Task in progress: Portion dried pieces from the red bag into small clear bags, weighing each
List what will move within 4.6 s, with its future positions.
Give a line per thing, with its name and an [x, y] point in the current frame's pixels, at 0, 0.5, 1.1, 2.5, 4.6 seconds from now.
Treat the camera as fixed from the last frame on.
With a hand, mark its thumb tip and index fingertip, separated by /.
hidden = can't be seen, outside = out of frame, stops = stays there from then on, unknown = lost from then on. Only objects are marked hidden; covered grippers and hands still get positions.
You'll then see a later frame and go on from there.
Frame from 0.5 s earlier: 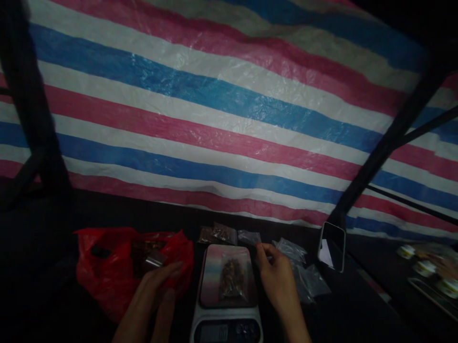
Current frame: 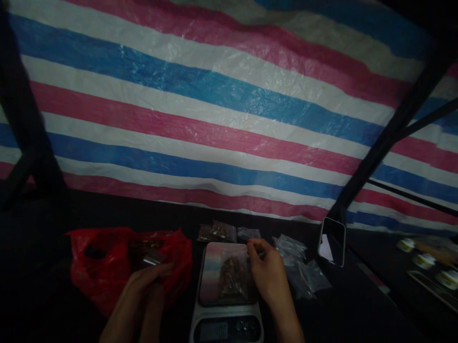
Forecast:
small clear zip bag: [233, 276] [221, 274] [167, 291] [174, 291] [213, 229]
right hand: [249, 240]/[244, 243] [228, 241]/[230, 233] [173, 270]/[180, 251] [172, 267]/[182, 250] [220, 244]/[206, 247]

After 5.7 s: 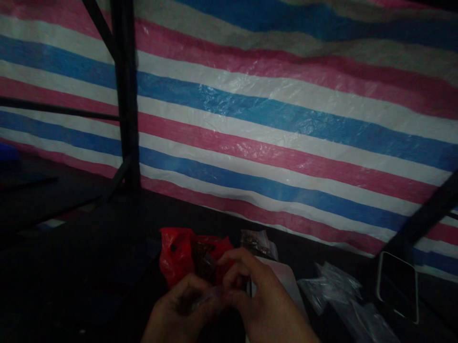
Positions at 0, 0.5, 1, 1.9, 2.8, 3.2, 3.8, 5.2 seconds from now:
red plastic bag: [192, 259] [196, 273] [208, 280] [193, 275] [197, 284] [195, 284] [197, 287] [189, 290]
small clear zip bag: [213, 299] [180, 283] [172, 278] [159, 269] [166, 265] [167, 266] [167, 269] [177, 286]
small clear plastic scoop cup: hidden hidden hidden hidden [213, 262] [211, 263] [211, 259] [194, 275]
right hand: [229, 296]/[213, 265] [225, 270]/[208, 255] [245, 284]/[227, 273] [219, 292]/[202, 272] [228, 269]/[210, 254] [221, 276]/[206, 256] [216, 270]/[208, 251] [208, 288]/[180, 275]

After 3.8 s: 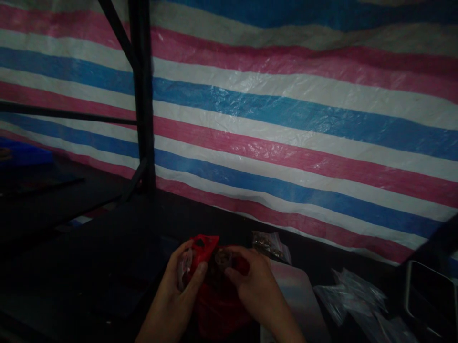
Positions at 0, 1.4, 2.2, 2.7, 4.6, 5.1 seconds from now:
small clear zip bag: [185, 269] [196, 285] [194, 282] [199, 277] hidden hidden
small clear plastic scoop cup: [224, 259] [209, 275] [206, 273] [210, 269] [243, 237] [226, 260]
left hand: [205, 257]/[194, 243] [202, 289]/[207, 262] [201, 291]/[208, 267] [198, 272]/[208, 257] unknown
right hand: [230, 271]/[221, 252] [223, 289]/[196, 275] [215, 285]/[200, 261] [217, 282]/[194, 259] [248, 233]/[242, 226] [231, 261]/[224, 261]

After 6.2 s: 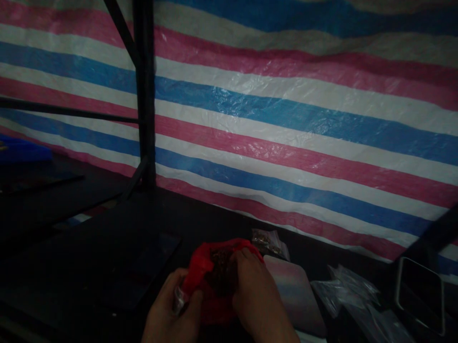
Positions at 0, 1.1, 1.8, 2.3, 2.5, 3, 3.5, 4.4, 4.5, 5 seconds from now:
red plastic bag: [217, 278] [225, 276] [222, 258] [222, 258] [222, 258] [216, 271] [214, 273] [216, 259] stops
small clear zip bag: [180, 299] [189, 279] [197, 285] [192, 279] [184, 271] [180, 271] [176, 267] [191, 274] [190, 276] [185, 272]
small clear plastic scoop cup: hidden [226, 259] [205, 277] [202, 272] [233, 237] [223, 262] [218, 258] [204, 264] [203, 265] [201, 257]
left hand: [198, 282]/[199, 276] [206, 271]/[192, 250] [203, 290]/[197, 249] [196, 280]/[198, 257] [193, 270]/[191, 250] [200, 265]/[189, 248] [199, 255]/[191, 245] [200, 271]/[198, 253] [200, 271]/[197, 252] [198, 267]/[192, 252]
right hand: [246, 283]/[229, 260] [232, 277]/[223, 252] [213, 298]/[197, 270] [215, 279]/[186, 270] [236, 251]/[226, 233] [234, 276]/[220, 257] [223, 267]/[216, 254] [210, 279]/[197, 261] [214, 278]/[194, 264] [214, 263]/[190, 252]

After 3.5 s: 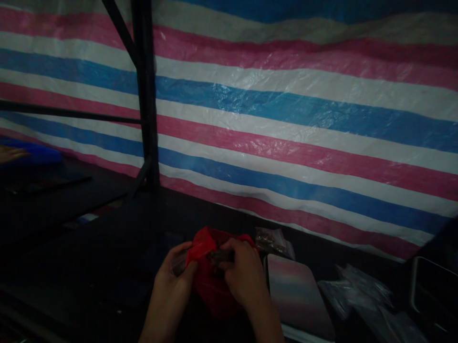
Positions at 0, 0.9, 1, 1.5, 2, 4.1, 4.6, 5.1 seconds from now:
red plastic bag: [217, 272] [218, 258] [218, 258] [218, 258] [215, 270] [244, 271] stops
small clear zip bag: [180, 266] [195, 272] [194, 274] [189, 270] [178, 269] [295, 287] [295, 287] [289, 280]
small clear plastic scoop cup: [222, 256] [207, 263] [206, 263] [203, 256] hidden [227, 266] [227, 266] hidden
left hand: [201, 253]/[194, 244] [203, 270]/[201, 252] [203, 269]/[200, 251] [201, 265]/[195, 250] [191, 262]/[173, 244] unknown
right hand: [227, 266]/[219, 253] [213, 278]/[199, 260] [217, 276]/[196, 263] [216, 261]/[192, 251] [219, 270]/[213, 247] [344, 258]/[328, 252] [316, 262]/[305, 259] [301, 265]/[297, 246]

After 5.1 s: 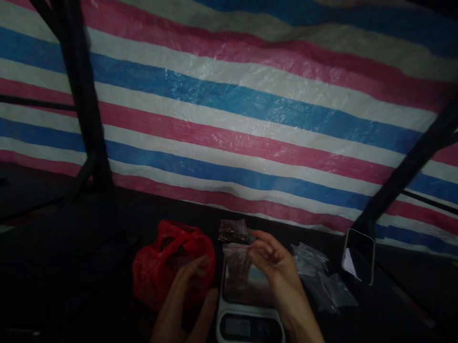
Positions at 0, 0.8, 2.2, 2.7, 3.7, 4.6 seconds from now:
small clear zip bag: [237, 266] [205, 275] [250, 267] [250, 267] [202, 282] [207, 278]
left hand: [209, 286]/[206, 264] [209, 269]/[210, 254] [190, 263]/[188, 247] [180, 265]/[188, 251] [197, 262]/[198, 257] [197, 270]/[203, 264]
right hand: [246, 250]/[249, 234] [222, 262]/[225, 242] [279, 244]/[271, 239] [271, 247]/[266, 245] [212, 267]/[210, 243] [202, 263]/[197, 243]

